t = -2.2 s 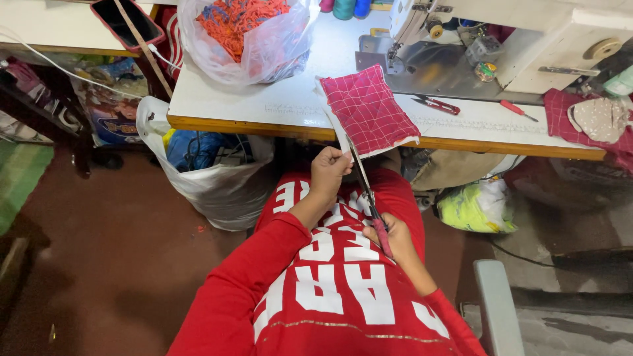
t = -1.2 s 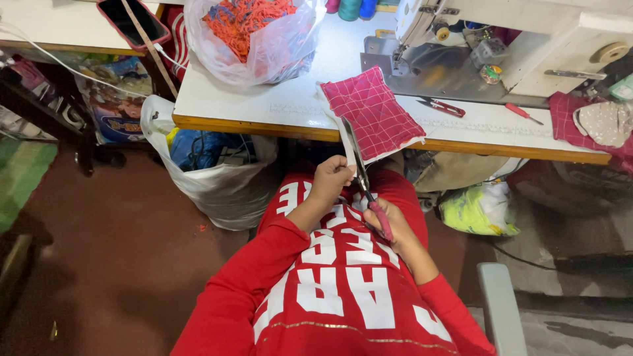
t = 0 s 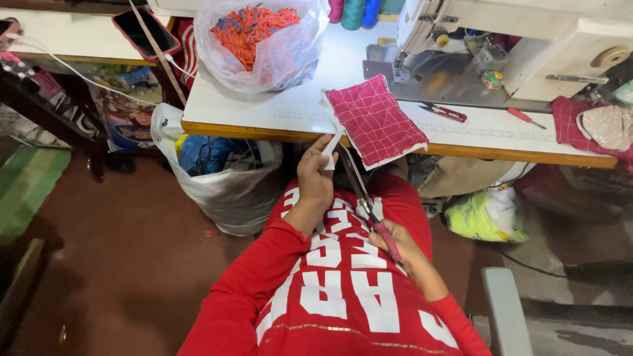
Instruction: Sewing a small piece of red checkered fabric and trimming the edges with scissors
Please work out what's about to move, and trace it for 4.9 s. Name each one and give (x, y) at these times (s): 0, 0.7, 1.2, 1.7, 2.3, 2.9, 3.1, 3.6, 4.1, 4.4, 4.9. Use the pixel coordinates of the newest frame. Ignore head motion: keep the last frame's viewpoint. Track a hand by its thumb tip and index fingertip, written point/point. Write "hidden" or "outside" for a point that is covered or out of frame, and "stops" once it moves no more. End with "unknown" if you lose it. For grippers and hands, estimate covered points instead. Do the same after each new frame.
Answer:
red checkered fabric piece: (375, 121) (364, 125) (345, 122) stops
large scissors with pink and black handles: (369, 209) (374, 197) (355, 189) (352, 187) (342, 187) (343, 187) (343, 185) (344, 183) (338, 177) (329, 166) (325, 163)
white fabric strip: (331, 146) (329, 139) (313, 135) (310, 134) (308, 132) (304, 134) (304, 134) (303, 132) (301, 131) stops
left hand: (327, 157)/(321, 163) (333, 142)/(330, 143) (316, 138)/(315, 142) (310, 139)/(311, 141) (309, 140)/(310, 143) (309, 146)/(309, 147) (309, 146)/(310, 147) (310, 146)/(310, 147) (307, 148)/(310, 151) stops
right hand: (366, 236)/(375, 236) (372, 219)/(382, 220) (352, 212)/(363, 211) (349, 208)/(360, 209) (345, 201)/(352, 209) (345, 204)/(356, 211) (344, 203)/(355, 208) (339, 201)/(350, 202) (333, 199)/(347, 201) (324, 183)/(339, 190) (322, 178)/(333, 186)

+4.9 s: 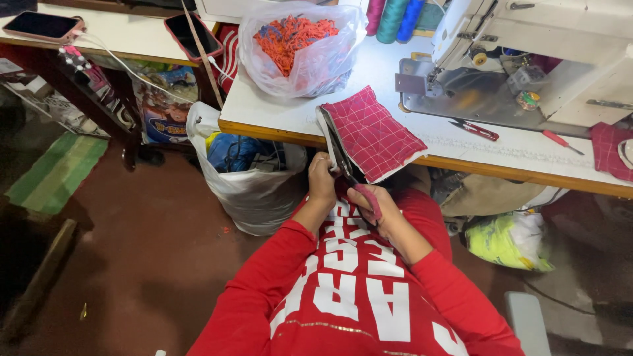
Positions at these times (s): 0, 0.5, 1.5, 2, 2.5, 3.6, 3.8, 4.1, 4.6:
red checkered fabric piece: (373, 133) (373, 132) (353, 138) (348, 139) (347, 140) (359, 139) (359, 139) (373, 134) (374, 131)
large scissors with pink and black handles: (350, 177) (350, 176) (340, 190) (336, 183) (335, 185) (377, 186) (396, 189) (412, 205) (467, 196)
white fabric strip: (326, 138) (323, 142) (303, 146) (302, 152) (302, 152) (290, 55) (298, 38) (293, 47) (293, 47)
left hand: (329, 160)/(332, 164) (316, 148)/(320, 152) (287, 134)/(292, 138) (286, 134)/(293, 143) (286, 134)/(291, 143) (288, 23)/(282, 30) (298, 59)/(296, 59) (339, 144)/(335, 125) (360, 162)/(355, 167)
right hand: (346, 192)/(357, 200) (342, 194)/(357, 203) (341, 207)/(351, 211) (337, 203)/(345, 204) (334, 209)/(345, 209) (374, 216)/(389, 221) (390, 224)/(404, 228) (404, 240)/(420, 244) (458, 215)/(469, 226)

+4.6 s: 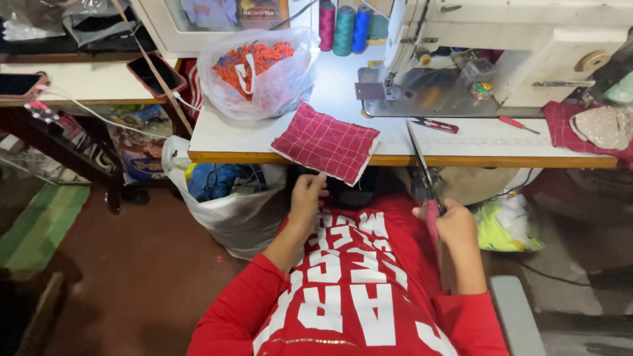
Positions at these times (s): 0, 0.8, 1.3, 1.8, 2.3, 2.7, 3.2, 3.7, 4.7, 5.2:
red checkered fabric piece: (325, 142) (333, 129) (327, 133) stops
large scissors with pink and black handles: (429, 189) (417, 201) (394, 212) (365, 229) (367, 231) (359, 224) (354, 221) (351, 220) (335, 204) (334, 203)
left hand: (324, 172)/(322, 177) (292, 150)/(288, 150) (320, 163)/(316, 163) (297, 166)/(293, 164) (313, 176)/(299, 166) (313, 179)/(299, 167) (312, 181)/(301, 169) (312, 183)/(305, 172) (317, 189)/(309, 176) (318, 190)/(311, 177)
right hand: (424, 209)/(436, 217) (408, 231)/(424, 234) (385, 240)/(401, 241) (367, 261)/(381, 258) (370, 262)/(381, 258) (361, 253)/(373, 250) (351, 248)/(366, 244) (347, 247)/(363, 245) (334, 232)/(349, 231) (330, 229)/(346, 230)

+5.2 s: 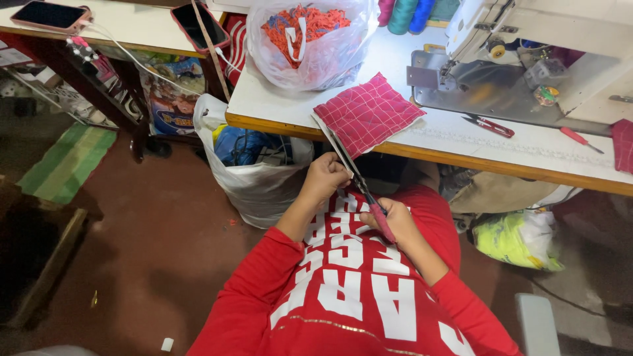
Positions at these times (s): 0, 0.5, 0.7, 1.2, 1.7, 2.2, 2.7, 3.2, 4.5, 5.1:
red checkered fabric piece: (369, 114) (367, 115) (363, 117) (360, 117) (359, 117) (360, 115) (364, 114) (363, 111) (367, 99) (368, 91)
large scissors with pink and black handles: (366, 191) (369, 199) (369, 202) (354, 185) (343, 178) (340, 176) (333, 163) (368, 170) (477, 90) (477, 90)
thin white fabric strip: (336, 149) (326, 140) (323, 141) (318, 144) (318, 144) (320, 146) (320, 145) (317, 154) (387, 115) (459, 134)
left hand: (351, 174)/(345, 159) (329, 145)/(333, 145) (326, 144)/(328, 145) (321, 148)/(323, 150) (320, 148)/(322, 150) (322, 150)/(323, 152) (323, 149)/(324, 152) (316, 150)/(315, 152) (366, 112)/(369, 98) (371, 112)/(372, 94)
right hand: (357, 217)/(374, 221) (363, 228)/(380, 228) (363, 229)/(378, 229) (352, 213)/(366, 212) (344, 201)/(356, 204) (339, 198)/(352, 203) (329, 182)/(345, 190) (373, 195)/(380, 197) (389, 131)/(387, 126) (469, 114)/(468, 109)

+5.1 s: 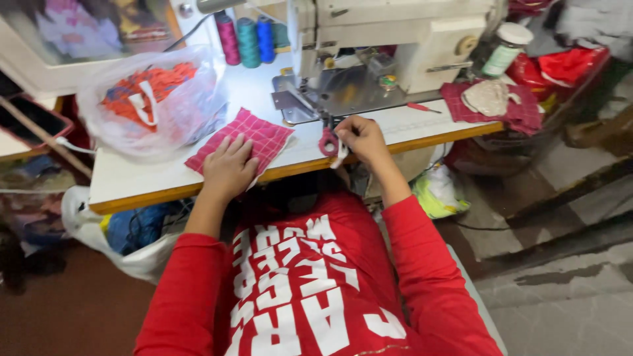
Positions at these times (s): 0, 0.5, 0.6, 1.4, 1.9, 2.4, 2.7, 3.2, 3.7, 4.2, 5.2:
small red thread snips: (369, 125) (369, 125) (369, 125) (369, 125) (358, 123) (368, 118) (310, 136) (279, 155) (272, 155) (271, 153) (330, 129)
thin white fabric strip: (340, 151) (336, 146) (323, 154) (185, 97) hidden hidden hidden hidden hidden hidden (169, 87)
left hand: (258, 159)/(253, 141) (298, 150)/(297, 135) (301, 147)/(307, 140) (202, 124)/(196, 112) (264, 154)/(263, 137) (271, 162)/(271, 158) (263, 153)/(262, 152) (260, 149)/(258, 151) (259, 148)/(258, 151) (245, 136)/(248, 138) (156, 86)/(153, 88)
right hand: (340, 132)/(338, 129) (331, 131)/(332, 125) (315, 138)/(316, 131) (351, 134)/(351, 129) (363, 126)/(357, 122) (370, 125)/(371, 120) (314, 141)/(309, 136) (276, 163)/(275, 152) (270, 160)/(271, 156) (268, 159)/(272, 156) (327, 138)/(328, 124)

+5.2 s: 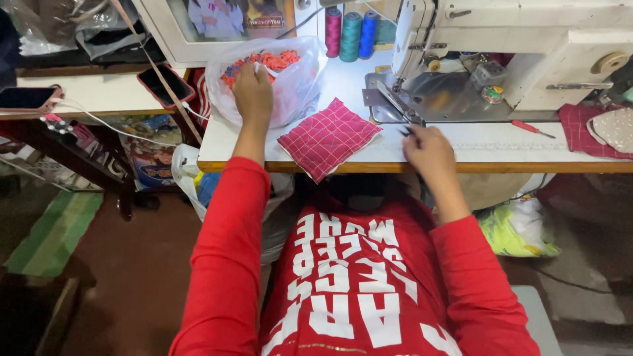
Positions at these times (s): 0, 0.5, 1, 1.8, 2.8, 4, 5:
red checkered fabric piece: (329, 138) (329, 138) (352, 170) (381, 226) (386, 227) (369, 219) (355, 224)
small red thread snips: (408, 133) (460, 142) (401, 209) (435, 247) (440, 247) (414, 231) (396, 233)
left hand: (261, 70)/(258, 71) (278, 158)/(283, 163) (345, 200)/(339, 197) (362, 229)/(359, 214) (375, 248)/(370, 220) (357, 219)/(351, 207) (347, 220)/(344, 211)
right hand: (406, 141)/(410, 128) (451, 144)/(460, 133) (394, 207)/(387, 206) (413, 243)/(420, 244) (420, 241)/(425, 242) (403, 228)/(394, 249) (392, 238)/(384, 225)

